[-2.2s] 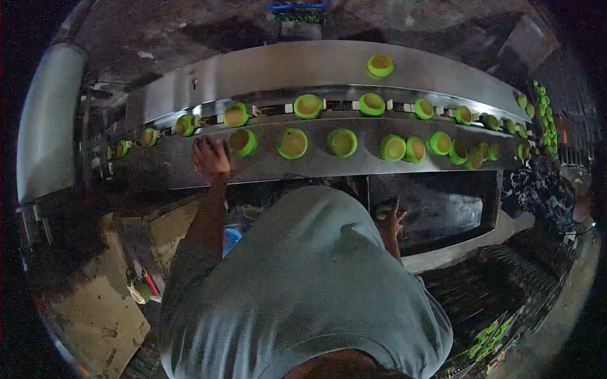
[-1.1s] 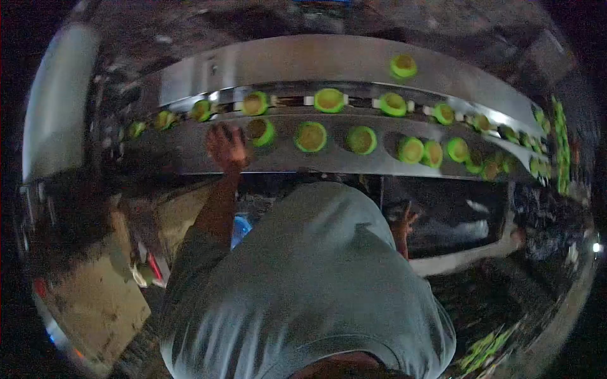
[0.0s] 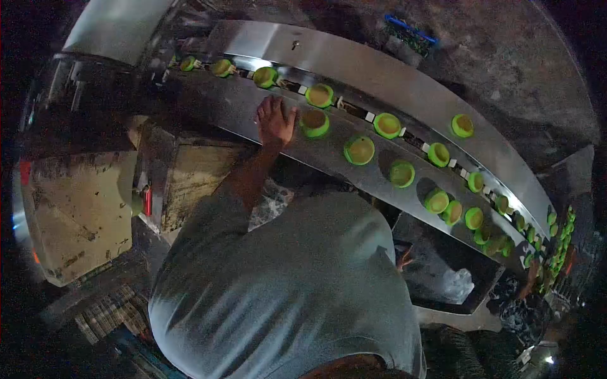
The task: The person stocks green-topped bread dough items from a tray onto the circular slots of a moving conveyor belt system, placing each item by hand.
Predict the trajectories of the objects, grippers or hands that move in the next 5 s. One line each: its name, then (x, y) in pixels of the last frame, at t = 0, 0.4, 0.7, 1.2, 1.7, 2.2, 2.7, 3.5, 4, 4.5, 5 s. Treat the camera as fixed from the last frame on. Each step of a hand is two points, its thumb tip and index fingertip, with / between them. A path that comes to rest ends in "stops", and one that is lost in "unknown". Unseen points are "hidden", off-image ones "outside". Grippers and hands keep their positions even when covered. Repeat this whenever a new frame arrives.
left hand: (294, 110)/(279, 98) (294, 112)/(281, 99) (305, 115)/(290, 101) (340, 127)/(325, 113) (347, 129)/(332, 116) stops
right hand: (393, 255)/(418, 248) (391, 255)/(417, 249) (392, 254)/(418, 247) (411, 258)/(427, 251) (471, 214)/(480, 210) (447, 165)/(465, 157) (460, 168)/(476, 163) (460, 170)/(474, 161) (469, 177)/(483, 171) (473, 181)/(484, 176) (476, 183)/(486, 178)

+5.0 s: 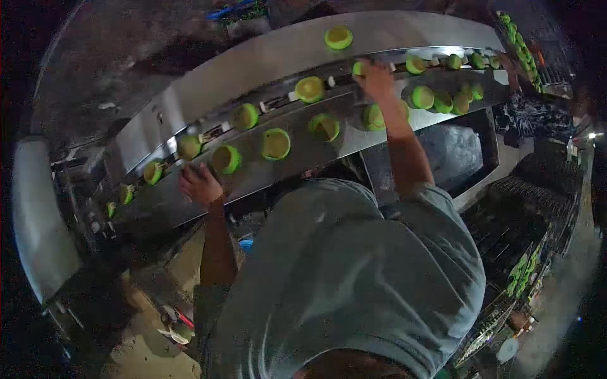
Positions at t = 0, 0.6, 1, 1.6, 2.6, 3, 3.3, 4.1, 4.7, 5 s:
left hand: (203, 165)/(186, 166) (200, 167)/(184, 167) (202, 166)/(185, 166) (204, 166)/(186, 166) (202, 166)/(184, 167) (206, 164)/(190, 165) (208, 163)/(190, 163) (206, 165)/(186, 166) (205, 168)/(189, 165) (197, 182)/(185, 175)
right hand: (357, 76)/(361, 61) (366, 75)/(370, 57) (363, 78)/(372, 58) (360, 76)/(365, 56) (369, 76)/(372, 55) (366, 79)/(373, 61) (379, 69)/(390, 55) (366, 80)/(371, 58) (377, 64)/(394, 52) (364, 81)/(369, 63)

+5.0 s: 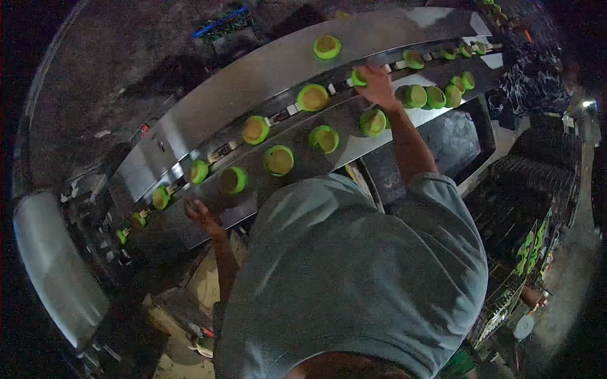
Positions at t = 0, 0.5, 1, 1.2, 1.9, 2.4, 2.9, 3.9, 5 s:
green-rimmed dough cup: (414, 60) (337, 88) (252, 132) (232, 143) (208, 155) (170, 189) (170, 189) hidden hidden
green-rimmed dough cup: hidden (365, 74) (365, 74) (365, 74) (262, 120) (208, 158) (208, 158) hidden hidden
left hand: (204, 205)/(191, 199) (218, 176)/(202, 166) (254, 144)/(244, 126) (239, 152)/(227, 137) (225, 160)/(204, 148) (256, 146)/(248, 125) (235, 148)/(218, 136) (260, 134)/(244, 118) (250, 152)/(236, 137)
right hand: (356, 86)/(359, 67) (323, 95)/(326, 84) (261, 124)/(263, 117) (242, 103)/(243, 91) (274, 119)/(277, 102) (286, 118)/(278, 99) (296, 100)/(294, 77) (305, 103)/(306, 84) (330, 93)/(328, 74)

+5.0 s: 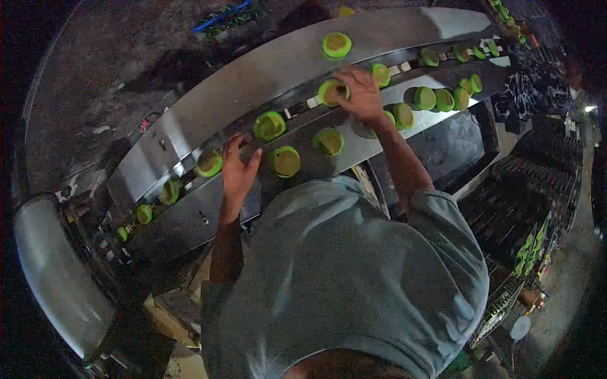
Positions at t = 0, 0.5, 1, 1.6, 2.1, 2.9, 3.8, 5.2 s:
left hand: (257, 152)/(243, 136) (255, 159)/(241, 144) (258, 160)/(243, 146) (259, 163)/(245, 150) (256, 163)/(241, 149) (252, 166)/(238, 153) (258, 164)/(242, 150) (303, 111)/(295, 94)
right hand: (340, 93)/(339, 74) (357, 76)/(369, 62) (373, 75)/(380, 60) (365, 81)/(375, 69) (371, 80)/(377, 64) (377, 76)/(387, 60) (364, 74)/(378, 62) (368, 80)/(380, 61)

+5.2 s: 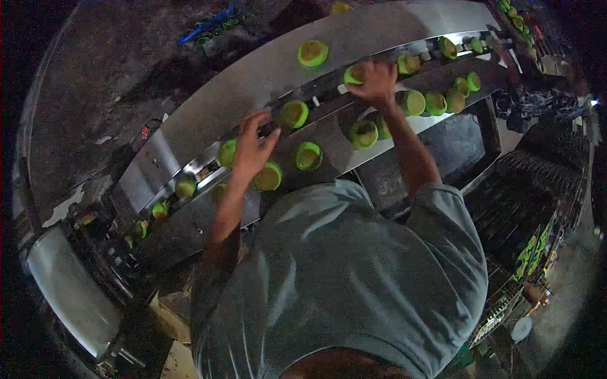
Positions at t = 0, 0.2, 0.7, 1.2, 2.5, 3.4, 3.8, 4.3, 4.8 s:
green-rimmed dough cup: hidden hidden hidden hidden (393, 69) (393, 69) (242, 143) (192, 187) (192, 187)
left hand: (276, 132)/(267, 115) (290, 101)/(279, 82) (320, 67)/(300, 40) (290, 89)/(276, 59) (226, 198)/(207, 185) (280, 146)/(260, 131) (257, 148)/(236, 134) (244, 170)/(223, 156) (244, 177)/(223, 163)
right hand: (351, 87)/(363, 65) (344, 92)/(356, 71) (368, 75)/(382, 59) (355, 95)/(349, 72) (345, 91)/(350, 77) (319, 51)/(325, 47) (301, 122)/(299, 98) (304, 123)/(295, 102) (306, 109)/(310, 89)

